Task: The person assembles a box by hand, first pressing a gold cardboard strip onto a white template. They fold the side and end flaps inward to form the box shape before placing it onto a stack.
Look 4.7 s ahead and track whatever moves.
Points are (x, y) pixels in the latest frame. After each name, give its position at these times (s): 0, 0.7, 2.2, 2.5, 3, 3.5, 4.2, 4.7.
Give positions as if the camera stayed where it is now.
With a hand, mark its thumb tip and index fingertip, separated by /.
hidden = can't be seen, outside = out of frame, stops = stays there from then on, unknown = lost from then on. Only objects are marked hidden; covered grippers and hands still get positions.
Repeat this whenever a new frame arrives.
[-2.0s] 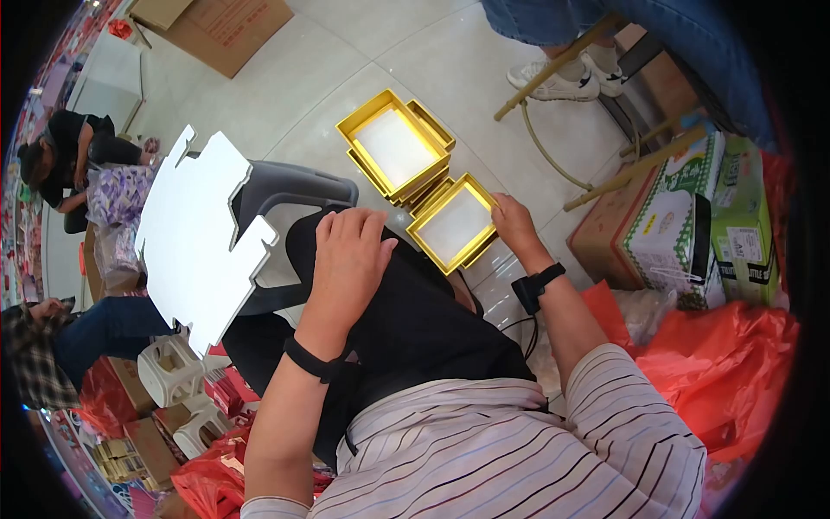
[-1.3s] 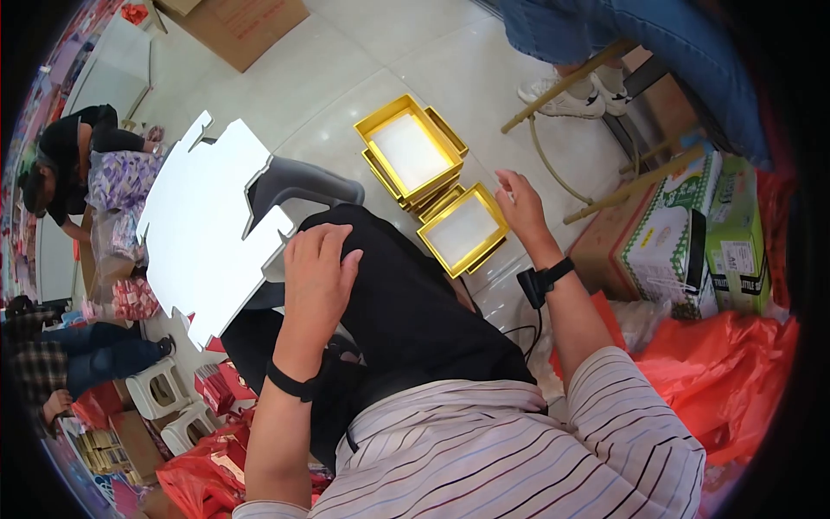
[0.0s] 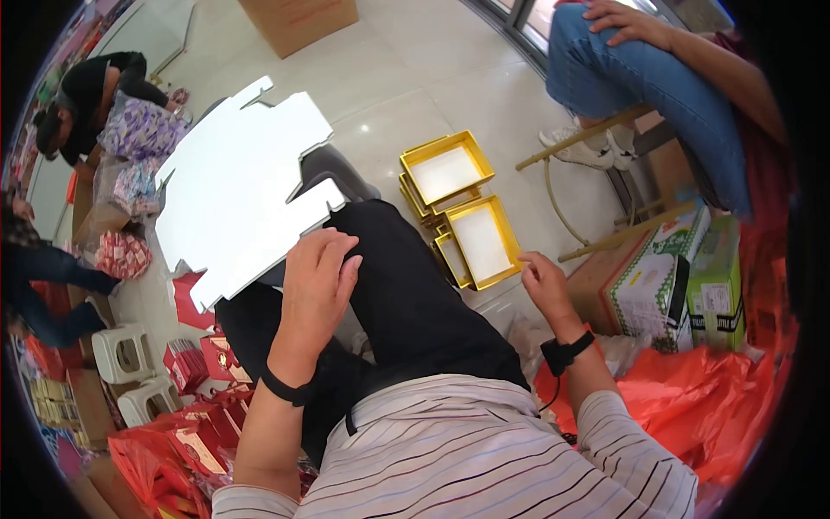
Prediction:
assembled gold box tray with white base: (482, 243) (466, 247) stops
white and gold cardboard box template: (244, 195) (235, 198) (230, 193) (232, 183) (235, 175) (234, 168) stops
left hand: (352, 260)/(350, 239) (242, 273)/(204, 247) (219, 235)/(216, 229) (224, 223)/(214, 229) (217, 209)/(208, 221) (216, 207)/(207, 218) (220, 212)/(207, 219) (223, 212)/(208, 217)
right hand: (523, 269)/(520, 259) outside (208, 238)/(198, 219) (256, 197)/(273, 185) (257, 177)/(268, 171) (255, 167)/(265, 161) stops

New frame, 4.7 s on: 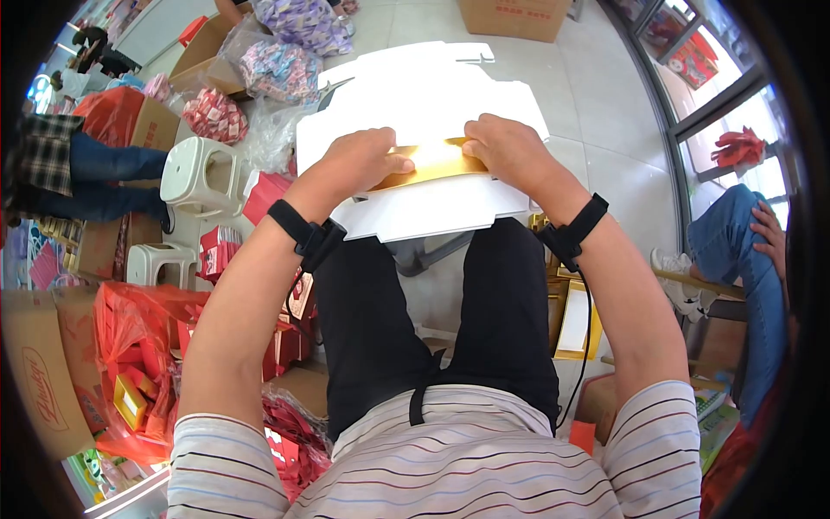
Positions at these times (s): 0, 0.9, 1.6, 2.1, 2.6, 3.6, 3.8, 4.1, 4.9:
left hand: (410, 167)/(383, 158) (413, 160)/(387, 155) (414, 187)/(407, 166) (398, 177)/(404, 163) (401, 169)/(406, 152) (389, 176)/(402, 159) (390, 168)/(396, 156) (392, 158)/(391, 152) (409, 187)/(406, 157)
right hand: (470, 145)/(477, 146) (468, 149)/(472, 144) (470, 148)/(473, 133) (473, 164)/(467, 158) (468, 155)/(467, 154) (483, 155)/(472, 150) (475, 153)/(469, 146) (476, 150)/(468, 141) (479, 157)/(475, 139)

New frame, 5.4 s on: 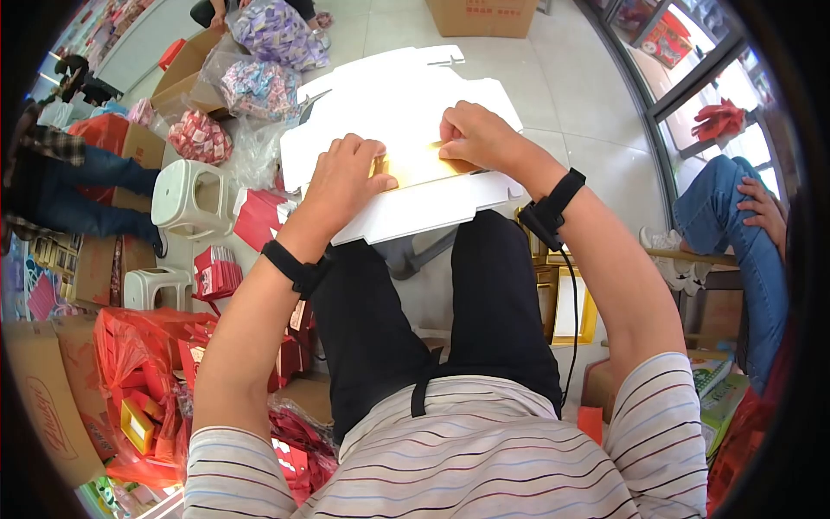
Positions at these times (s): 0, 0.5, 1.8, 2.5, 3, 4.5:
white and gold cardboard box template: (401, 122) (403, 120) (400, 116) (394, 104) (394, 105) (394, 117)
left hand: (390, 184)/(380, 152) (388, 182)/(381, 150) (386, 172)/(398, 157) (381, 145)/(384, 131) (381, 152)/(361, 128) (390, 195)/(369, 155)
right hand: (444, 152)/(450, 139) (440, 145)/(452, 138) (451, 149)/(447, 145) (449, 137)/(446, 122) (447, 139)/(455, 107) (427, 181)/(421, 149)

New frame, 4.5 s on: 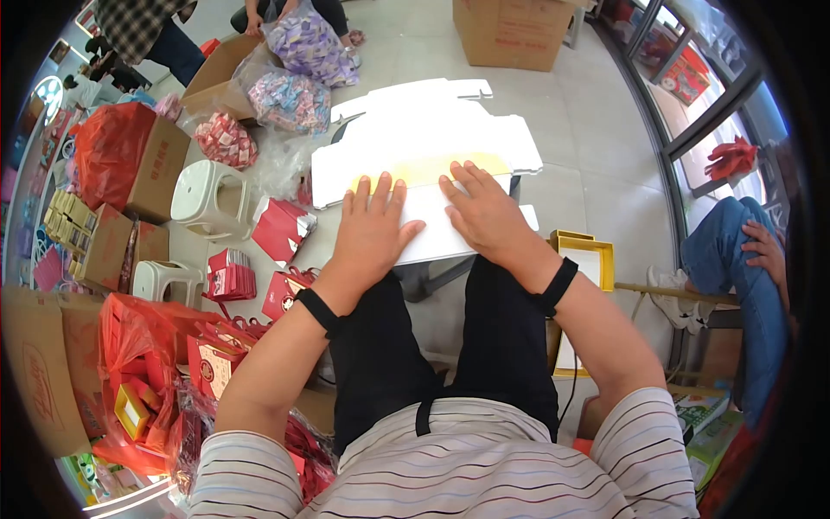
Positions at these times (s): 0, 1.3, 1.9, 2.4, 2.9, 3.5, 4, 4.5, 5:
white and gold cardboard box template: (424, 148) (454, 172) (444, 184) (432, 170) (432, 165) stops
left hand: (414, 222)/(398, 182) (391, 200)/(404, 196) (414, 233)/(422, 221) (412, 242)/(408, 227) (415, 208)/(394, 211) (413, 209)/(391, 206) (413, 212)/(392, 200) (410, 227)/(413, 206) (410, 227)/(414, 218)
right hand: (450, 212)/(447, 181) (550, 191)/(546, 164) (472, 276)/(456, 253) (465, 232)/(459, 217) (461, 201)/(482, 202) (457, 200)/(472, 196) (458, 201)/(469, 191) (466, 223)/(459, 206) (478, 222)/(471, 218)

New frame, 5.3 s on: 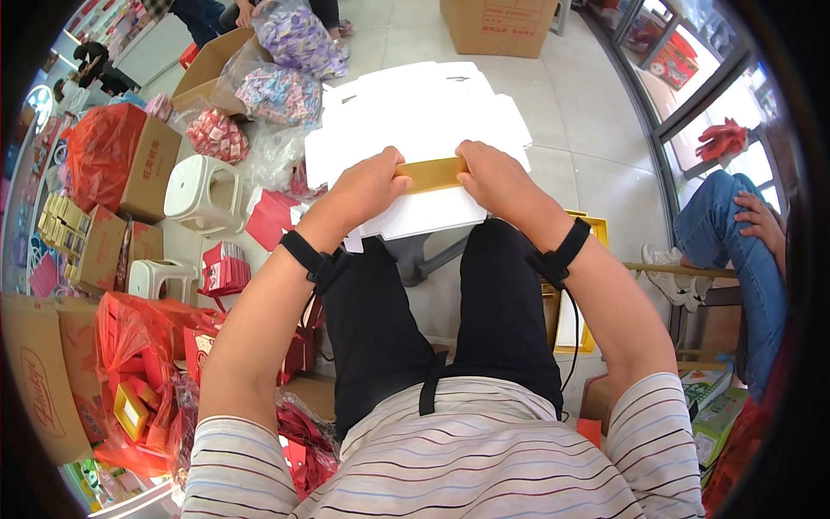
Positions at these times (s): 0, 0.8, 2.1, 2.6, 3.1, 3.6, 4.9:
left hand: (405, 181)/(395, 168) (418, 212)/(416, 180) (425, 229)/(407, 191) (415, 185)/(422, 168) (340, 124)/(356, 110) (392, 213)/(394, 197) (393, 157)/(373, 168)
right hand: (464, 173)/(463, 161) (440, 221)/(432, 186) (475, 215)/(471, 180) (538, 174)/(526, 136) (471, 204)/(460, 190) (460, 199)/(453, 189) (447, 162)/(452, 157)

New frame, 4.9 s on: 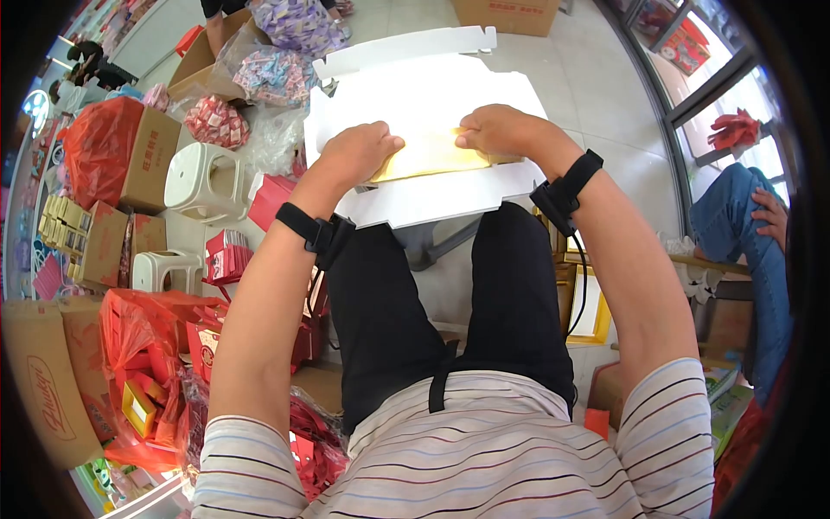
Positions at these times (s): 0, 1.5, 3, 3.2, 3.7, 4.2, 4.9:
left hand: (400, 139)/(379, 151) (402, 148)/(382, 151) (410, 178)/(402, 162) (408, 176)/(401, 166) (407, 177)/(406, 157) (407, 185)/(406, 176) (417, 168)/(408, 147)
right hand: (459, 143)/(464, 138) (462, 156)/(466, 136) (464, 170)/(470, 154) (467, 169)/(474, 159) (470, 159)/(469, 155) (482, 173)/(478, 172) (437, 206)/(435, 167)

